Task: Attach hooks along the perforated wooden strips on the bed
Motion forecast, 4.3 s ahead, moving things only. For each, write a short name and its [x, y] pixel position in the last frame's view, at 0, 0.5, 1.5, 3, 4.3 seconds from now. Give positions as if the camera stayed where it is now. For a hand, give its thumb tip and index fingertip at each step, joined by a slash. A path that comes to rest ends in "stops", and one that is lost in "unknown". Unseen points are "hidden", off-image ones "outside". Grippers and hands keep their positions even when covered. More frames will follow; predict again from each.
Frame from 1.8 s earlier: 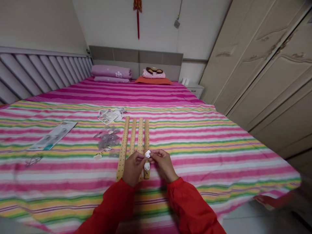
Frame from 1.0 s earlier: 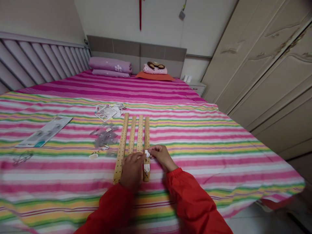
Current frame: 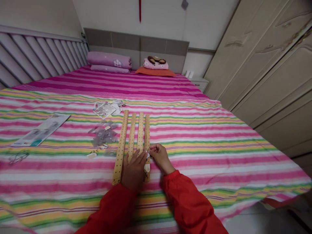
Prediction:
perforated wooden strip: [147, 143] [147, 143] [148, 161] [152, 166] [152, 166]
white adhesive hook: [148, 155] [147, 153] [150, 169] hidden [151, 169]
white adhesive hook: [92, 155] [92, 155] hidden [147, 170] [150, 152]
left hand: [141, 163]/[150, 154] [139, 165]/[146, 148] [103, 162]/[106, 152] [138, 179]/[146, 175] [152, 150]/[148, 149]
right hand: [147, 150]/[151, 148] [150, 145]/[149, 149] [154, 163]/[155, 171] [153, 177]/[151, 168] [151, 148]/[153, 150]

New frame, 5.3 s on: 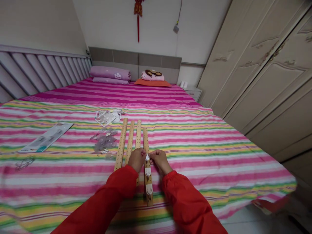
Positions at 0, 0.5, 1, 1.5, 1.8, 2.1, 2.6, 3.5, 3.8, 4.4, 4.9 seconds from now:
perforated wooden strip: [147, 163] [147, 163] [148, 164] [147, 165] [147, 173] [147, 172] stops
white adhesive hook: [148, 172] [148, 172] [148, 172] [148, 172] [149, 180] stops
white adhesive hook: hidden hidden hidden hidden hidden hidden [101, 153] [145, 153] [147, 151] stops
left hand: [144, 155]/[147, 156] [144, 154]/[147, 156] [141, 164]/[150, 157] [139, 166]/[147, 153] [139, 173]/[148, 162] [106, 154]/[110, 149] [101, 153]/[99, 153] [147, 153]/[145, 153] [148, 151]/[147, 151] [144, 154]/[148, 151] [144, 154]/[148, 150]
right hand: [148, 154]/[151, 155] [147, 153]/[152, 156] [149, 150]/[152, 156] [149, 152]/[151, 157] [149, 159]/[150, 164] [149, 159]/[152, 165] [150, 157]/[153, 166] [148, 152]/[148, 151] [148, 149]/[150, 151] stops

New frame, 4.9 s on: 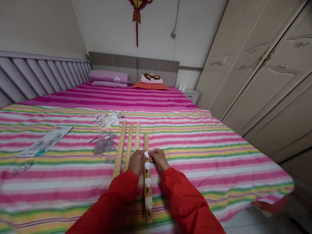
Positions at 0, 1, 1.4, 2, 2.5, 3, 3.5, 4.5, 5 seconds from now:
white adhesive hook: hidden hidden hidden hidden [104, 148] [142, 151] [146, 144] [146, 146] [146, 147]
left hand: [143, 156]/[147, 153] [146, 159]/[149, 154] [144, 159]/[148, 154] [105, 156]/[106, 154] [105, 151]/[103, 150] [143, 150]/[141, 150] [147, 143]/[146, 144] [145, 146]/[146, 145] [145, 147]/[146, 148]
right hand: [148, 153]/[150, 153] [149, 154]/[151, 154] [148, 153]/[151, 155] [150, 149]/[151, 156] [151, 150]/[152, 156] [150, 149]/[150, 153] [147, 143]/[149, 144] stops

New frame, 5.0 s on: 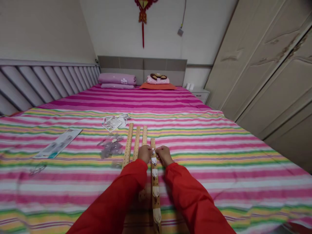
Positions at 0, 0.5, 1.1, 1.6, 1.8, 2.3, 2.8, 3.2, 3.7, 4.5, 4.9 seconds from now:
perforated wooden strip: [155, 181] [154, 177] [155, 175] [154, 173] [154, 173] [154, 174] [154, 174] [154, 174] [155, 174] [153, 180] [150, 165]
white adhesive hook: [114, 140] [114, 140] [114, 140] [113, 139] [113, 139] [117, 140] [120, 138] [118, 138] [116, 136] [103, 146] [109, 155]
left hand: [152, 151]/[154, 152] [146, 148]/[145, 147] [114, 145]/[117, 139] unknown
right hand: [155, 149]/[157, 150] [157, 146]/[158, 152] [156, 145]/[158, 152] [156, 146]/[158, 152] [156, 146]/[158, 152] [156, 146]/[158, 152] [156, 146]/[158, 152] [156, 146]/[158, 152] [156, 146]/[158, 152] [155, 144]/[157, 148] [118, 150]/[120, 153]

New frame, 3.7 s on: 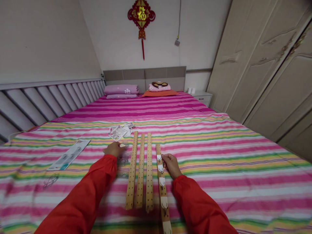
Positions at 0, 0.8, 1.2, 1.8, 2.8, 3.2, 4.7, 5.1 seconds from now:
perforated wooden strip: [162, 183] [161, 190] [156, 174] stops
white adhesive hook: [122, 145] [111, 156] [117, 165] [114, 164] [157, 146] [158, 148] stops
left hand: [129, 147]/[123, 149] [115, 158]/[115, 153] [122, 168]/[121, 162] [115, 162]/[120, 164] [158, 146]/[156, 147] unknown
right hand: [162, 154]/[164, 160] [160, 152]/[162, 156] [124, 159]/[127, 162] [120, 164]/[122, 163] [158, 144]/[161, 145] [159, 147]/[161, 147] unknown

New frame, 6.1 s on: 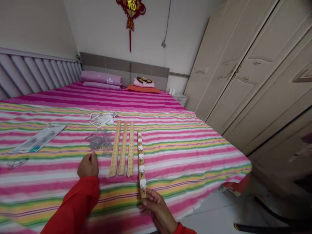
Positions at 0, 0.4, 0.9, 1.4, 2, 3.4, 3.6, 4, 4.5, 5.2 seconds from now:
perforated wooden strip: [141, 162] [141, 163] [153, 156] [186, 143] stops
perforated wooden strip: [131, 148] [131, 148] [131, 148] [131, 148] [131, 148] [142, 151] stops
white adhesive hook: [142, 169] [142, 169] [156, 162] [188, 147] stops
white adhesive hook: [141, 157] [141, 157] [154, 150] [186, 139] [185, 142] stops
white adhesive hook: [140, 148] [141, 147] [151, 142] [184, 132] [183, 136] stops
white adhesive hook: [140, 140] [140, 140] [149, 134] [182, 127] [181, 131] stops
white adhesive hook: [139, 135] [140, 134] [148, 128] [181, 122] [180, 127] stops
clear adhesive hook: hidden hidden hidden hidden hidden [106, 155] [106, 155] [107, 155] [112, 157] [147, 177]
left hand: [95, 153]/[96, 158] [96, 153]/[96, 159] [96, 152]/[95, 158] [97, 153]/[95, 159] [96, 153]/[96, 157] [95, 154]/[96, 159] [95, 154]/[97, 158] [101, 153]/[101, 156] [108, 158]/[107, 160] [142, 186]/[145, 185]
right hand: [143, 203]/[142, 190] [143, 197]/[141, 189] [164, 188]/[160, 181] [192, 163]/[190, 160] [184, 170]/[183, 171] [146, 175]/[146, 183] [148, 173]/[148, 183] [154, 172]/[154, 180] [143, 172]/[143, 174] [153, 164]/[145, 168]

